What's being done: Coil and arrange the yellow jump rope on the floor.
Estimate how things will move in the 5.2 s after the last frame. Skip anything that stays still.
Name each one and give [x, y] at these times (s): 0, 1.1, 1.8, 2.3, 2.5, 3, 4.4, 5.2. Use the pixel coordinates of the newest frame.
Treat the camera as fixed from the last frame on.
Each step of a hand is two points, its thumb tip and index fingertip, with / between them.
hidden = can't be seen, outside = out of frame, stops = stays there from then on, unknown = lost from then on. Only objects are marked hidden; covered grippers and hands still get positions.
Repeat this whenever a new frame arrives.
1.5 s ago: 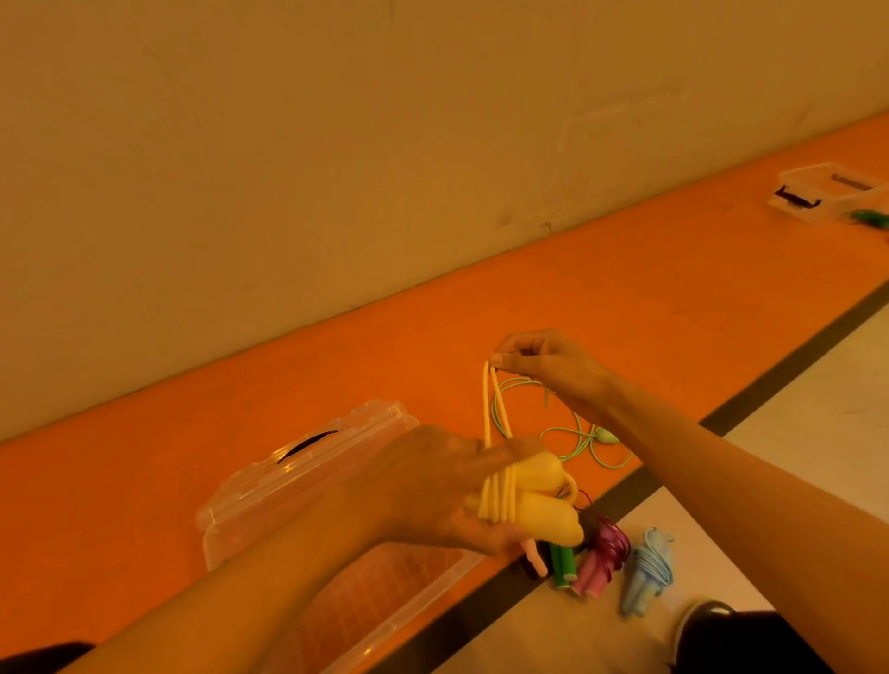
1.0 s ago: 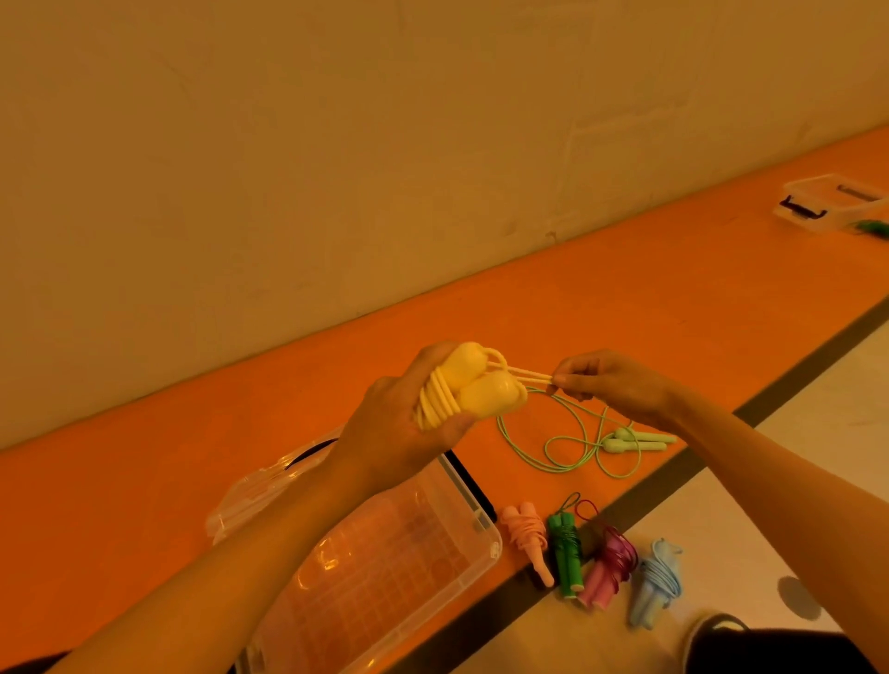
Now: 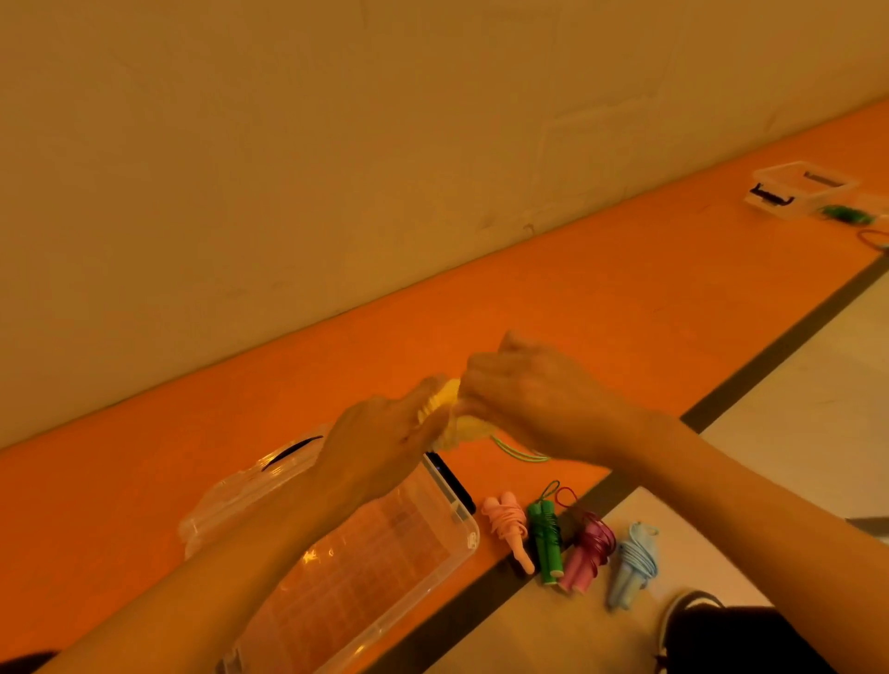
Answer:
yellow jump rope: [444, 411] [490, 469] [459, 430] [454, 427] [469, 441] [461, 427] [465, 440] [465, 445]
left hand: [453, 408]/[446, 363] [508, 512]/[524, 419] [476, 454]/[471, 373] [472, 451]/[463, 367] [483, 469]/[479, 385] [474, 452]/[465, 369] [479, 469]/[473, 382] [477, 471]/[473, 386]
right hand: [450, 408]/[464, 404] [482, 413]/[498, 422] [506, 378]/[497, 372] [497, 382]/[500, 382] [495, 372]/[505, 374] [498, 389]/[492, 391] [504, 400]/[487, 400] [497, 420]/[486, 392]

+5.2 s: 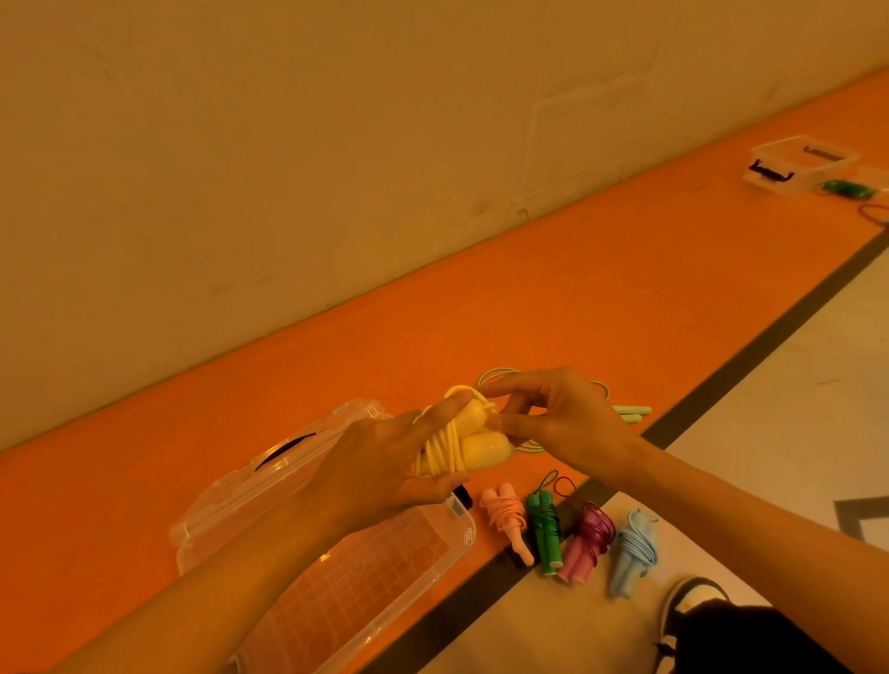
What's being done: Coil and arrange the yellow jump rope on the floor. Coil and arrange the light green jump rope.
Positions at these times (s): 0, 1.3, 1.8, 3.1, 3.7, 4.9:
yellow jump rope: [453, 445] [471, 435] [534, 413] [675, 484] [657, 464] [652, 465]
light green jump rope: [628, 413] [628, 413] [628, 413] [628, 413] [628, 413] [625, 388]
left hand: [466, 472]/[461, 383] [506, 460]/[467, 360] [559, 431]/[513, 359] [669, 486]/[669, 460] [655, 464]/[652, 436] [608, 425]/[599, 417]
right hand: [486, 417]/[474, 388] [518, 348]/[515, 310] [567, 426]/[576, 370] [672, 488]/[688, 462] [657, 462]/[668, 447] [624, 414]/[618, 402]

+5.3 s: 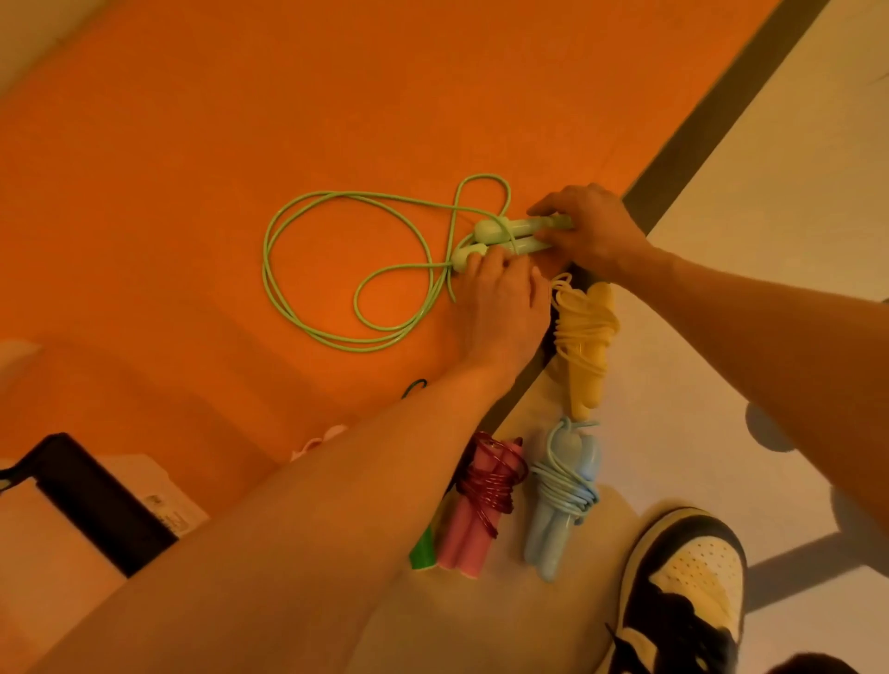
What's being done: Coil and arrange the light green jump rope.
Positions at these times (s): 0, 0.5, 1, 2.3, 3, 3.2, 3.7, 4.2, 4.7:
left hand: [529, 269]/[524, 283] [515, 268]/[476, 235] [485, 254]/[456, 231] [85, 415]/outside unknown
right hand: [539, 233]/[534, 217] [523, 236]/[522, 221] [495, 250]/[498, 234] [136, 378]/[201, 325] unknown

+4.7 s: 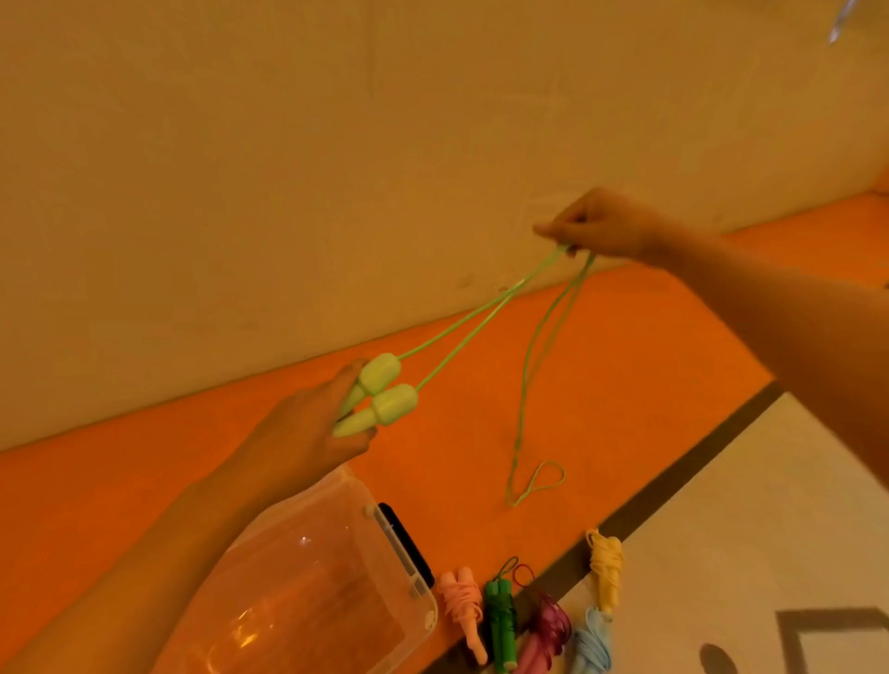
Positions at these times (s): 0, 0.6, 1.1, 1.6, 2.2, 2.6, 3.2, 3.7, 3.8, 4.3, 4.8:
light green jump rope: [372, 397] [425, 426] [432, 450] [414, 443] [382, 410] [365, 382] [384, 407] [408, 451] [428, 478] [466, 510] [474, 528]
left hand: [378, 430]/[380, 356] [423, 454]/[415, 416] [440, 475]/[425, 429] [429, 472]/[403, 415] [383, 442]/[366, 430] [384, 408]/[378, 406] [402, 429]/[365, 424] [426, 481]/[388, 450] [445, 518]/[407, 474] [471, 541]/[457, 482] [483, 565]/[492, 450]
right hand: [531, 223]/[567, 253] [468, 400]/[462, 368] [439, 418]/[433, 422] [448, 416]/[445, 438] [490, 399]/[487, 429] [440, 451]/[435, 479] [449, 476]/[454, 495] [487, 433]/[491, 434] [480, 431]/[484, 431] [480, 433]/[485, 434] [482, 443]/[481, 451]

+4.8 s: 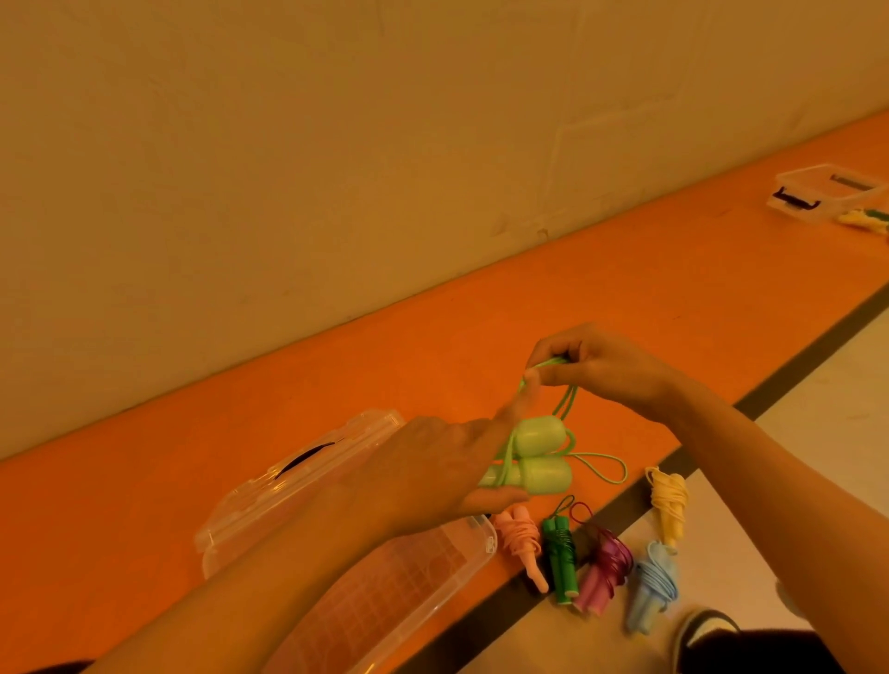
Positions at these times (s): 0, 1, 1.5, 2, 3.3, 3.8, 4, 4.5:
light green jump rope: [522, 457] [525, 472] [507, 458] [478, 427] [430, 335] [401, 335] [434, 356] [530, 439]
left hand: [534, 492]/[535, 375] [521, 505]/[546, 410] [507, 491]/[534, 399] [482, 462]/[500, 370] [456, 343]/[432, 285] [428, 337]/[391, 290] [444, 355]/[422, 306] [543, 455]/[533, 352]
right hand: [526, 375]/[525, 383] [531, 378]/[544, 402] [562, 372]/[567, 396] [583, 322]/[576, 346] [540, 373]/[533, 394] [491, 434]/[494, 440] [514, 394]/[507, 396] [539, 340]/[554, 361]

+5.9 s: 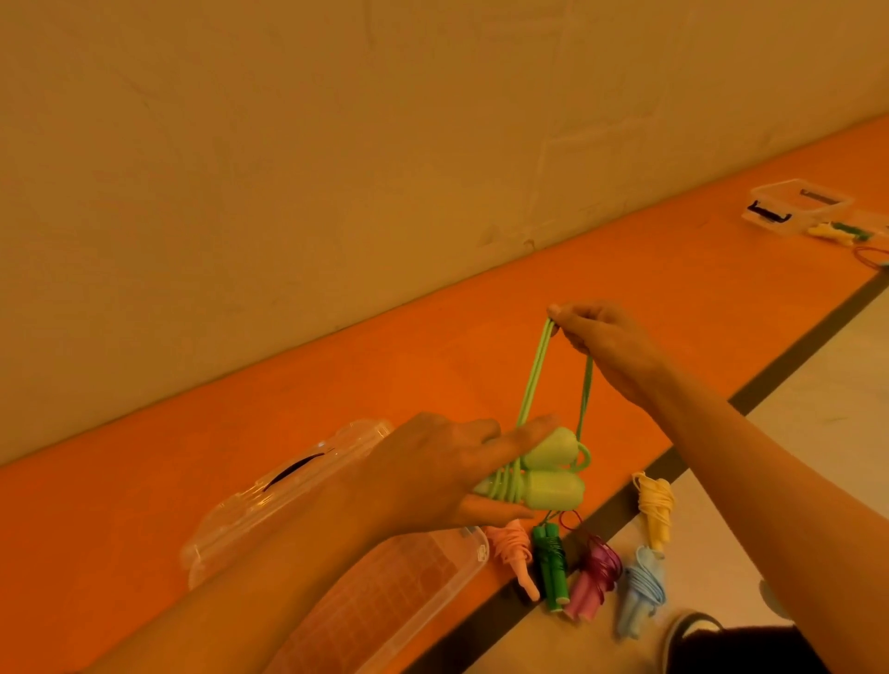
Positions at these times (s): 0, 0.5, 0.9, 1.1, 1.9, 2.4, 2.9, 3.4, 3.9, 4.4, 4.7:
light green jump rope: [531, 474] [474, 444] [506, 475] [475, 417] [400, 352] [501, 438] [484, 424] [546, 503] [486, 454] [507, 470] [514, 478]
left hand: [534, 511]/[552, 408] [482, 484]/[501, 382] [509, 505]/[532, 397] [488, 459]/[484, 348] [428, 358]/[395, 307] [517, 451]/[506, 394] [493, 442]/[485, 357] [558, 538]/[595, 455] [489, 485]/[519, 407] [505, 500]/[542, 423] [510, 508]/[547, 434]
right hand: [548, 306]/[543, 334] [581, 364]/[579, 383] [560, 341]/[564, 355] [552, 357]/[553, 375] [493, 486]/[506, 483] [495, 367]/[502, 390] [576, 359]/[566, 361] [497, 351]/[510, 366] [522, 367]/[533, 384] [555, 316]/[565, 327] [532, 338]/[541, 347]

